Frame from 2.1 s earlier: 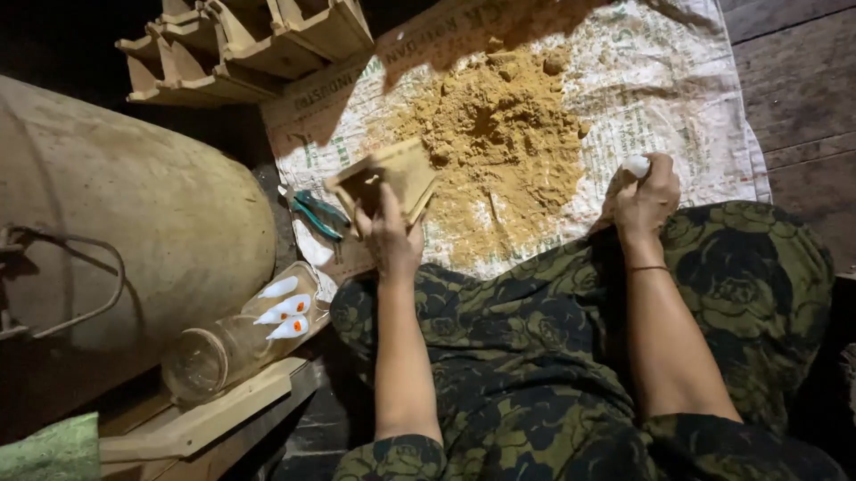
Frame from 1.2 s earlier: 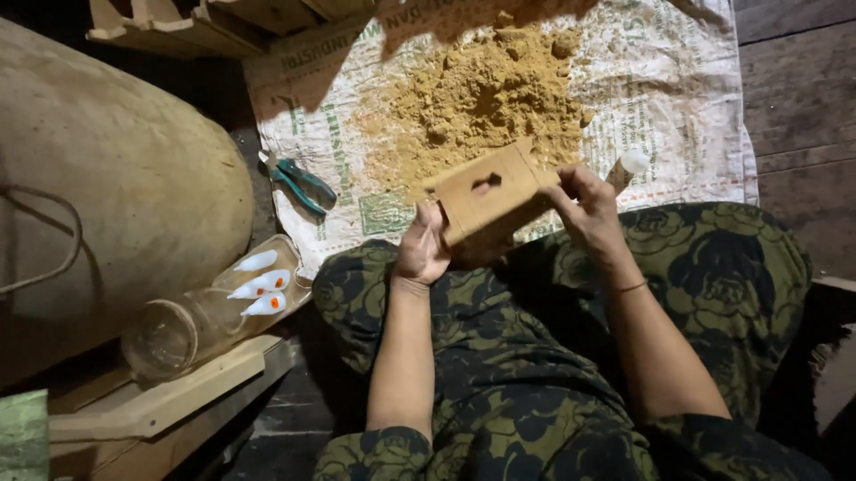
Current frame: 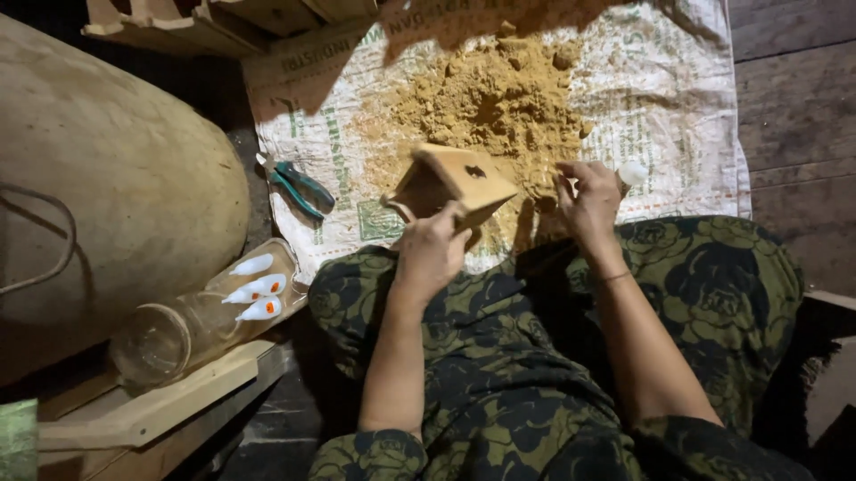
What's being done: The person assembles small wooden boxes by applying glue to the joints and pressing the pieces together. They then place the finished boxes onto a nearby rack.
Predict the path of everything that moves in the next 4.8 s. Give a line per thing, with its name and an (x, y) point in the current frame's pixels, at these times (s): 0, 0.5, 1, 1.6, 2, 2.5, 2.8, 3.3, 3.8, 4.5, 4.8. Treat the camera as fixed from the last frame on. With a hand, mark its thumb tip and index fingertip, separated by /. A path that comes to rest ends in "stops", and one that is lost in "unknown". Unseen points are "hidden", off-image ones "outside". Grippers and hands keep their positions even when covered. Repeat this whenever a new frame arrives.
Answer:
small wooden box: (451, 187) (472, 194) (479, 201) (496, 211) (505, 209) (516, 222) (517, 223) (515, 224) (512, 219) (482, 214) (487, 215)
left hand: (470, 241)/(467, 223) (476, 222)/(488, 198) (500, 252)/(426, 177) (469, 216)/(449, 197) (522, 259)/(466, 188) (500, 233)/(474, 171) (504, 239)/(484, 176) (477, 239)/(481, 180) (513, 268)/(449, 173) (480, 236)/(412, 172) (491, 247)/(420, 171)
right hand: (557, 176)/(558, 166) (542, 166)/(531, 160) (529, 175)/(525, 175) (505, 158)/(508, 151) (509, 159)/(510, 152) (487, 183)/(487, 173) (498, 172)/(495, 169) (482, 182)/(485, 171) (547, 149)/(548, 139) (534, 177)/(536, 171) (532, 179)/(530, 180)

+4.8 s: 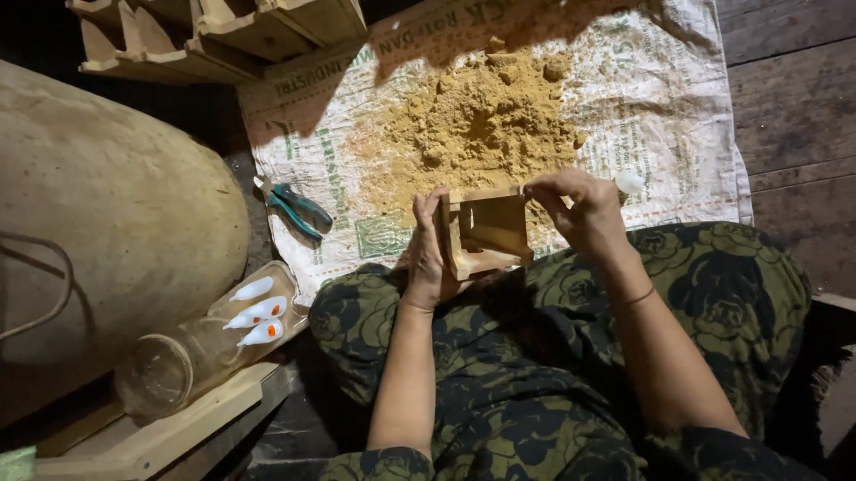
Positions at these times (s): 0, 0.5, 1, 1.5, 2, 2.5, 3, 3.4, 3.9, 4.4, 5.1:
small wooden box: (484, 231) (485, 236) (488, 235) (482, 230) (480, 218) (466, 200) (469, 199) (470, 202) (468, 202) (481, 202) (489, 201)
left hand: (490, 262)/(415, 190) (482, 260)/(420, 196) (491, 254)/(425, 193) (495, 267)/(416, 195) (488, 254)/(408, 185) (489, 241)/(398, 173) (491, 242)/(403, 172) (491, 248)/(406, 172) (491, 251)/(403, 171) (476, 226)/(409, 171) (438, 206)/(427, 176)
right hand: (527, 193)/(525, 195) (544, 203)/(534, 201) (558, 202)/(529, 204) (564, 199)/(519, 189) (533, 185)/(539, 184) (528, 213)/(531, 208) (522, 227)/(523, 229) (521, 222)/(517, 216) (516, 194)/(518, 189) (542, 180)/(546, 179) (476, 239)/(476, 241)

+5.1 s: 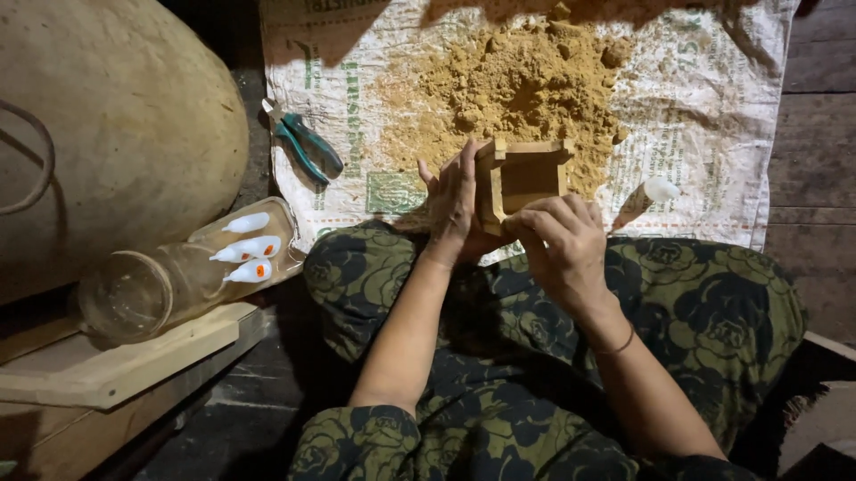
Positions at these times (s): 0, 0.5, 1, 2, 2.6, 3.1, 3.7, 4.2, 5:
white glue bottle: (657, 191) (657, 191) (657, 191) (657, 191) (657, 191) (657, 191) (657, 191) (657, 191) (637, 237)
left hand: (467, 176)/(467, 141) (487, 186)/(457, 145) (482, 179)/(452, 140) (495, 178)/(453, 128) (502, 179)/(456, 125) (504, 201)/(455, 144) (521, 214)/(466, 146) (433, 160)/(446, 140) (528, 234)/(451, 144)
right hand: (512, 219)/(513, 221) (506, 235)/(500, 237) (516, 239)/(501, 233) (580, 180)/(579, 174) (553, 204)/(554, 197) (492, 239)/(501, 228) (487, 228)/(497, 214) (676, 225)/(726, 209) (612, 241)/(644, 219)

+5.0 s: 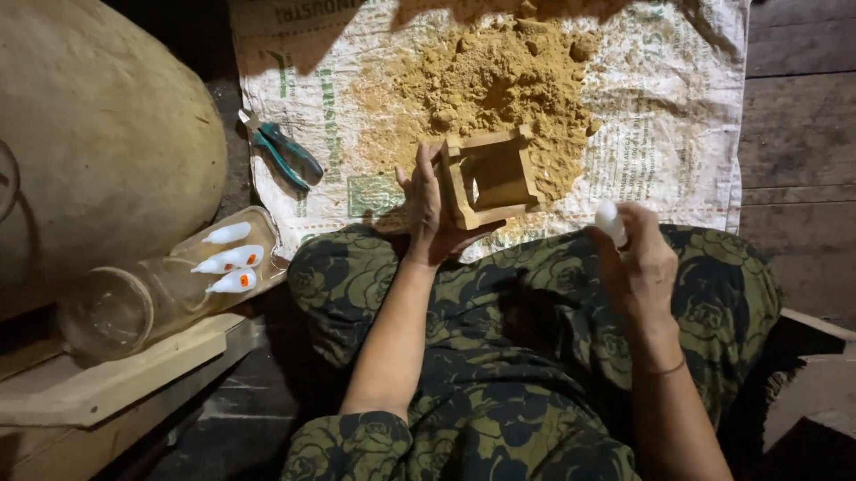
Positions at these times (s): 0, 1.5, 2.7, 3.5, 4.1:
small wooden box: (488, 176) (488, 174) (487, 175) (496, 186) (500, 202)
white glue bottle: (611, 223) (571, 227) (575, 230) (575, 160) (590, 177)
left hand: (505, 226)/(423, 142) (506, 222)/(422, 142) (507, 221)/(422, 139) (499, 220)/(422, 151) (468, 199)/(436, 160)
right hand: (587, 228)/(616, 205) (564, 228)/(577, 218) (568, 229)/(581, 222) (571, 161)/(581, 152) (581, 179)/(592, 168)

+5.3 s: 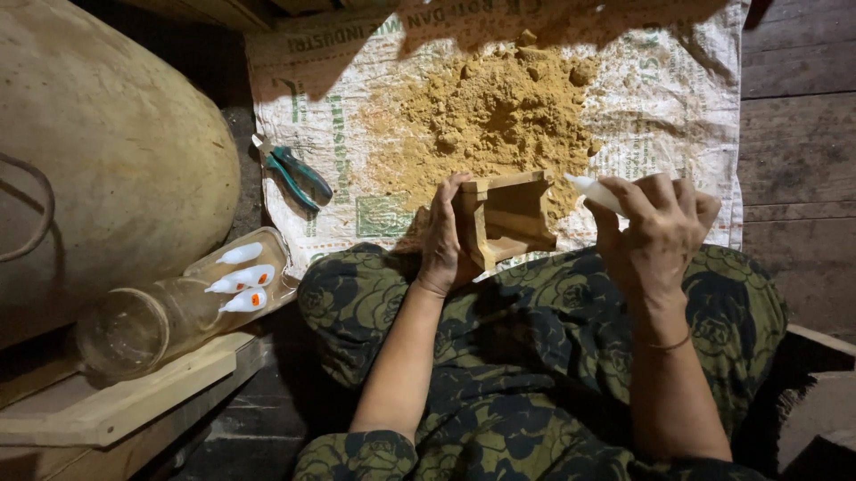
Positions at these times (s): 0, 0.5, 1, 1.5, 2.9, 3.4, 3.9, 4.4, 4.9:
small wooden box: (506, 218) (506, 219) (508, 210) (495, 201) (497, 198) (500, 197) stops
white glue bottle: (598, 192) (595, 192) (567, 191) (499, 186) (510, 184) (516, 189) (523, 255) (509, 253) (527, 243)
left hand: (441, 213)/(457, 172) (441, 206)/(467, 175) (491, 222)/(446, 170) (519, 228)/(446, 164) (497, 218)/(440, 161) (501, 220)/(441, 160) (489, 206)/(439, 161) stops
right hand: (584, 192)/(605, 179) (580, 189)/(600, 181) (567, 187)/(578, 177) (503, 190)/(512, 173) (526, 182)/(525, 178) (525, 188)/(530, 178) (532, 251)/(535, 239) (512, 253)/(525, 239) (531, 237)/(542, 229)

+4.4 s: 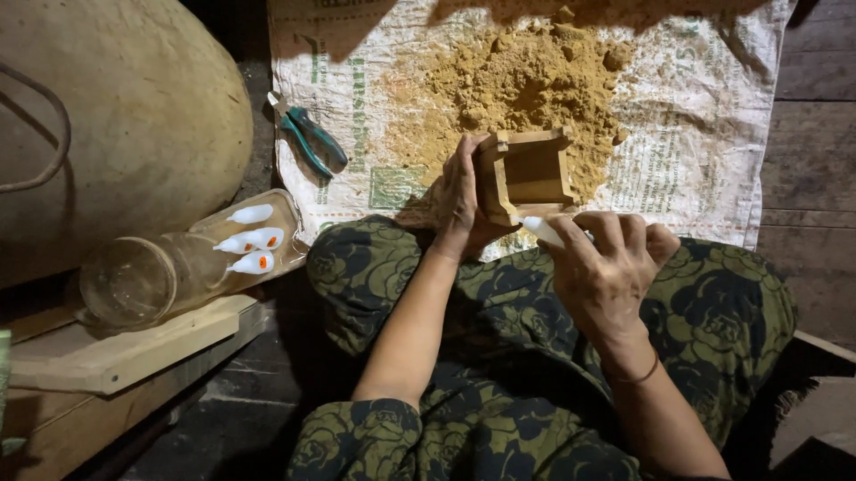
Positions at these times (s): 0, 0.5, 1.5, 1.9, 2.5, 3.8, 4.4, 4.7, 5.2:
small wooden box: (524, 175) (523, 176) (519, 179) (525, 176) (513, 178) (485, 165) (504, 178) (531, 182) (532, 180)
white glue bottle: (546, 230) (561, 221) (538, 160) (646, 187) (635, 211) (647, 196) (657, 189) stops
left hand: (505, 189)/(461, 140) (509, 192)/(460, 138) (531, 219)/(471, 135) (458, 153)/(486, 141) (485, 188)/(444, 142) (478, 188)/(465, 141) (536, 221)/(504, 180) (532, 226)/(470, 181) (518, 218)/(513, 162)
right hand: (537, 234)/(553, 220) (557, 220)/(569, 212) (545, 159)/(552, 154) (624, 191)/(646, 178) (617, 219)/(628, 203) (647, 203)/(671, 186) (526, 201)/(529, 189) (573, 193)/(569, 193) (554, 195)/(556, 190)

